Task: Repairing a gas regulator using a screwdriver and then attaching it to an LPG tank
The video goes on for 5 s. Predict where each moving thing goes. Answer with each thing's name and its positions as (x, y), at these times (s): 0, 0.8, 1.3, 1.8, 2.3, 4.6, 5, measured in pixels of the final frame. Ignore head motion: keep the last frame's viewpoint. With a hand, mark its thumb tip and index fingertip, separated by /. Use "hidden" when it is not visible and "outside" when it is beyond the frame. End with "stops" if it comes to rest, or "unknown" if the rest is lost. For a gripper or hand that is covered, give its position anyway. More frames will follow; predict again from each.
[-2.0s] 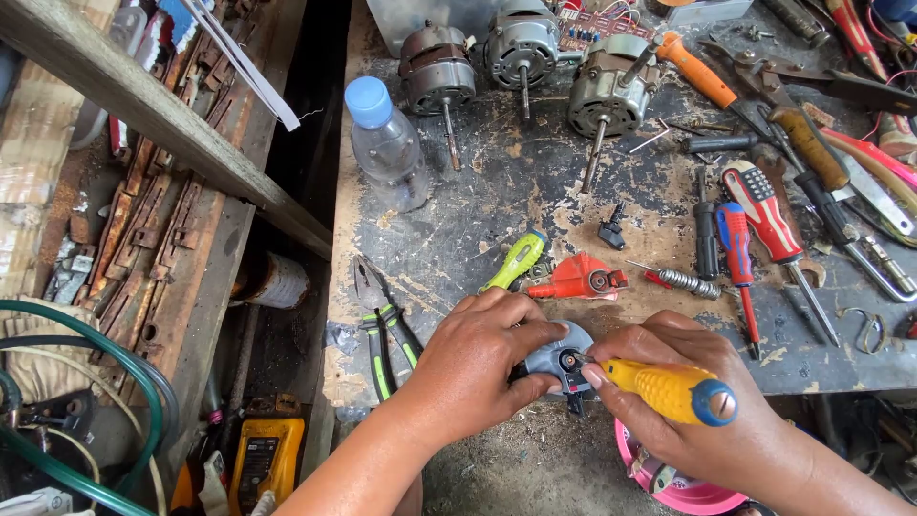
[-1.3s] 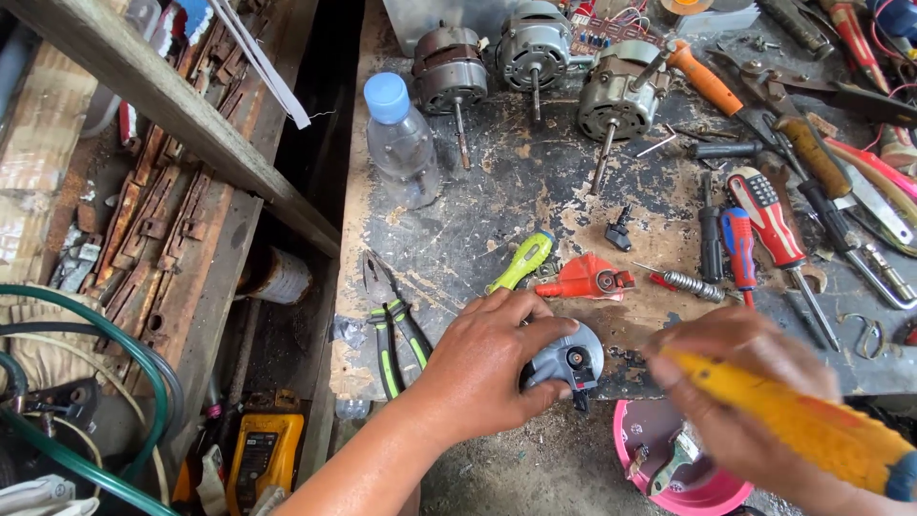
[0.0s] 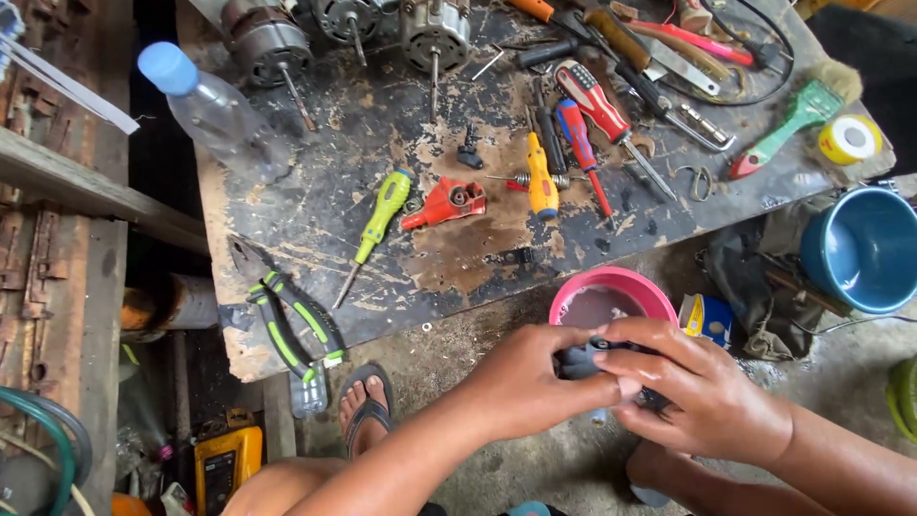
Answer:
grey gas regulator with gauge: (595, 364) (589, 335) (588, 334) (620, 336) (756, 304) hidden (499, 383)
green LPG tank: (906, 398) (906, 398) (906, 398) (906, 398) (906, 398) outside outside
left hand: (627, 383)/(613, 384) (528, 378)/(515, 316) (491, 404)/(483, 331) (555, 393)/(550, 328) (752, 349)/(732, 307) unknown
right hand: (615, 400)/(602, 361) (593, 336)/(602, 324) (596, 337)/(600, 323) (621, 342)/(630, 323) (741, 313)/(762, 292) outside outside

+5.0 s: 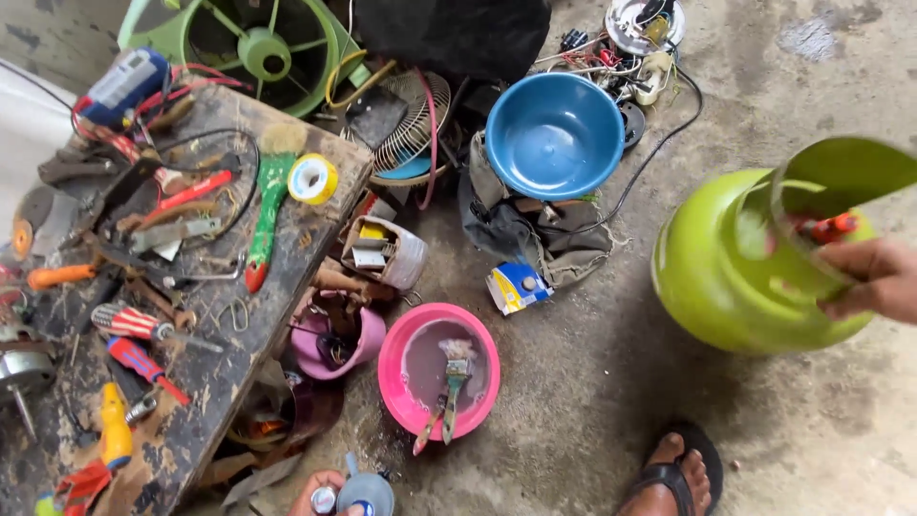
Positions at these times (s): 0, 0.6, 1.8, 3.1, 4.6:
grey gas regulator with gauge: (364, 497) (407, 497) (465, 484) (610, 408) (622, 377)
green LPG tank: (774, 255) (672, 334) (592, 389) (599, 394) (599, 394)
small red valve cap: (831, 226) (703, 324) hidden (597, 457) (597, 457)
left hand: (364, 506)/(345, 487) (401, 509)/(384, 482) (460, 492)/(443, 404) (615, 412)/(583, 338) (650, 359)/(601, 359)
right hand: (823, 315)/(788, 282) (653, 369)/(668, 361) (596, 399)/(605, 377) (641, 433)/(638, 417) (636, 443)/(618, 417)

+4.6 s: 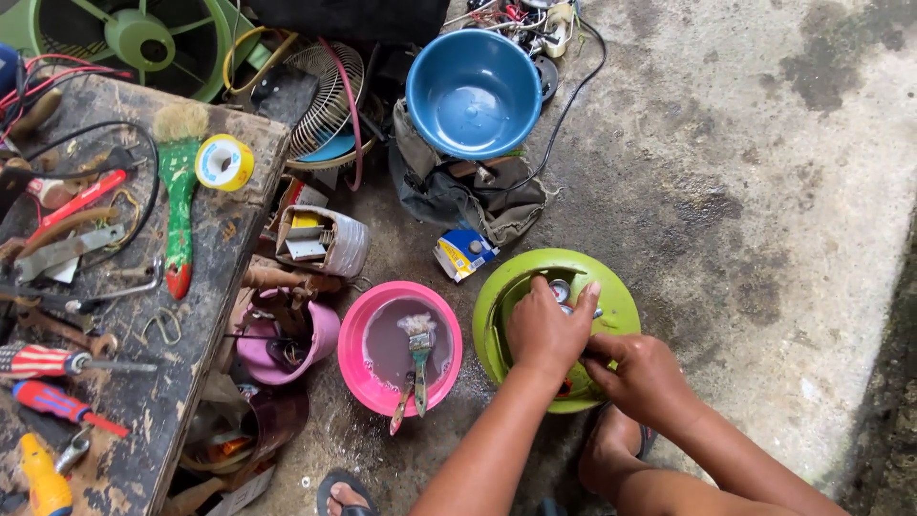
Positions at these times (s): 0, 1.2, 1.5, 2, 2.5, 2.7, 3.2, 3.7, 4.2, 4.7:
grey gas regulator with gauge: (573, 310) (569, 312) (570, 315) (571, 316) (563, 330) stops
left hand: (594, 286)/(552, 298) (572, 303)/(546, 303) (572, 300)/(549, 301) (578, 300)/(551, 301) (574, 315)/(548, 293) (589, 355)/(539, 304) (581, 345)/(546, 321) (585, 346)/(544, 310) (590, 348)/(544, 323) (585, 341)/(546, 321)
right hand: (594, 366)/(575, 348) (584, 367)/(583, 364) (588, 352)/(580, 365) (592, 366)/(606, 366) (586, 359)/(574, 356) (583, 359)/(578, 370) (582, 360)/(574, 372) (584, 360)/(581, 371) (586, 358)/(585, 376) (588, 362)/(572, 365)

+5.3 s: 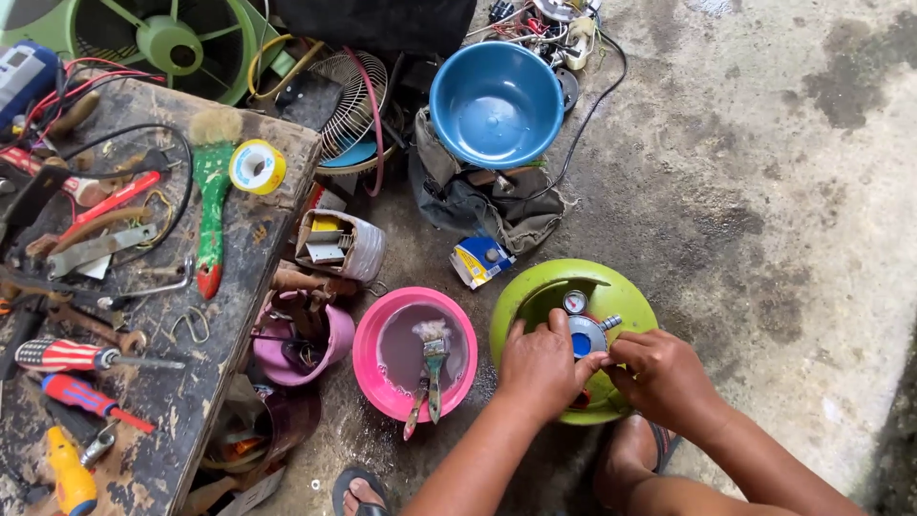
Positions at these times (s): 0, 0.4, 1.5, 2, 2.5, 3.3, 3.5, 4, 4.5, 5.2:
left hand: (609, 353)/(557, 326) (609, 345)/(561, 330) (612, 357)/(563, 331) (611, 352)/(559, 322) (604, 349)/(558, 321) (596, 381)/(561, 304) (605, 370)/(558, 302) (606, 370)/(559, 301) (600, 365)/(562, 306) (600, 357)/(562, 323)
right hand: (614, 361)/(620, 367) (611, 363)/(623, 373) (610, 374)/(607, 374) (612, 359)/(608, 365) (607, 377)/(617, 365) (614, 364)/(629, 317) (609, 364)/(608, 345) (611, 365)/(627, 320) (611, 364)/(627, 324) (611, 367)/(623, 337)

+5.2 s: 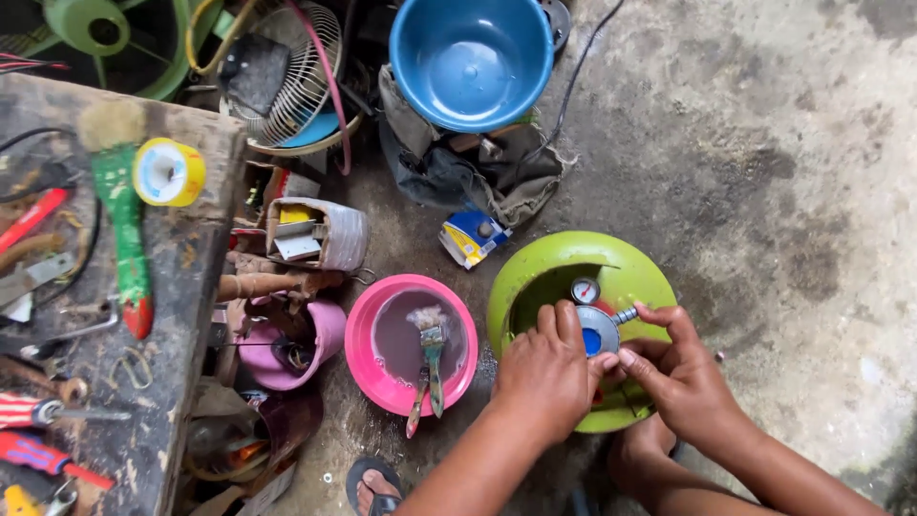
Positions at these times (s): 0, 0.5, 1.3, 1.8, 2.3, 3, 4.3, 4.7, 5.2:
grey gas regulator with gauge: (593, 334) (594, 333) (590, 331) (521, 395) outside outside outside outside outside
left hand: (614, 353)/(568, 315) (614, 355)/(566, 314) (611, 351)/(571, 317) (500, 410)/(511, 350) outside outside outside outside outside
right hand: (626, 359)/(639, 324) (625, 360)/(636, 320) (622, 360)/(612, 332) (580, 507)/(570, 474) outside outside outside outside (58, 442)/(59, 445)

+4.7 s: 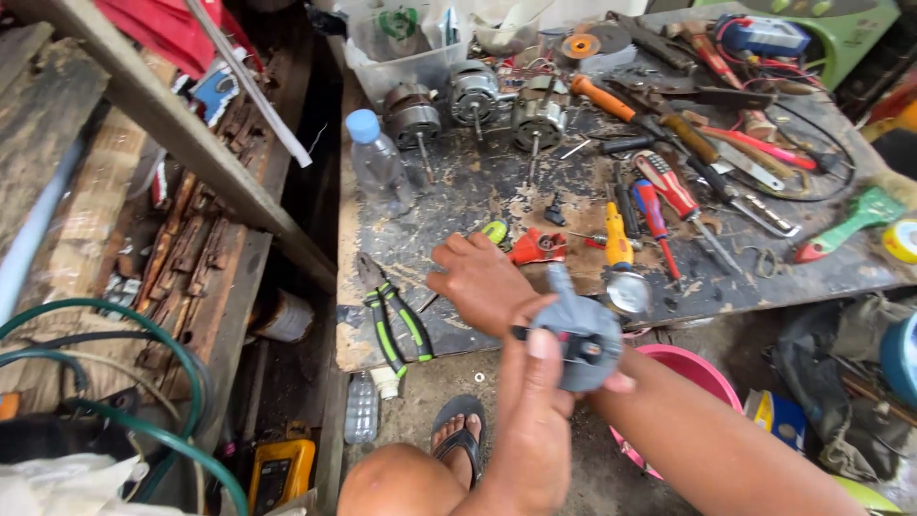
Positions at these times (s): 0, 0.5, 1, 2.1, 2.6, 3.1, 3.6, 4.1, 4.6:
grey gas regulator with gauge: (576, 341) (511, 310) (564, 301) (634, 351) (635, 359) (637, 365) (651, 384) (656, 367) (650, 361)
red and blue screwdriver: (653, 218) (653, 218) (692, 199) (757, 411) (776, 397) (763, 446) (780, 392) (792, 448) (782, 467)
left hand: (538, 338)/(563, 303) (469, 308)/(501, 282) (540, 285)/(552, 275) (619, 301)/(632, 331) (618, 312)/(624, 342) (622, 304)/(629, 352) (645, 324)/(649, 377) (641, 318)/(643, 355) (630, 317)/(639, 343)
right hand: (448, 287)/(443, 288) (697, 231)/(692, 232) (671, 246)/(681, 260) (676, 368)/(671, 354) (688, 377)/(681, 361) (675, 388)/(672, 382) (674, 387)/(672, 381) (689, 395)/(690, 381) (692, 393)/(687, 388)

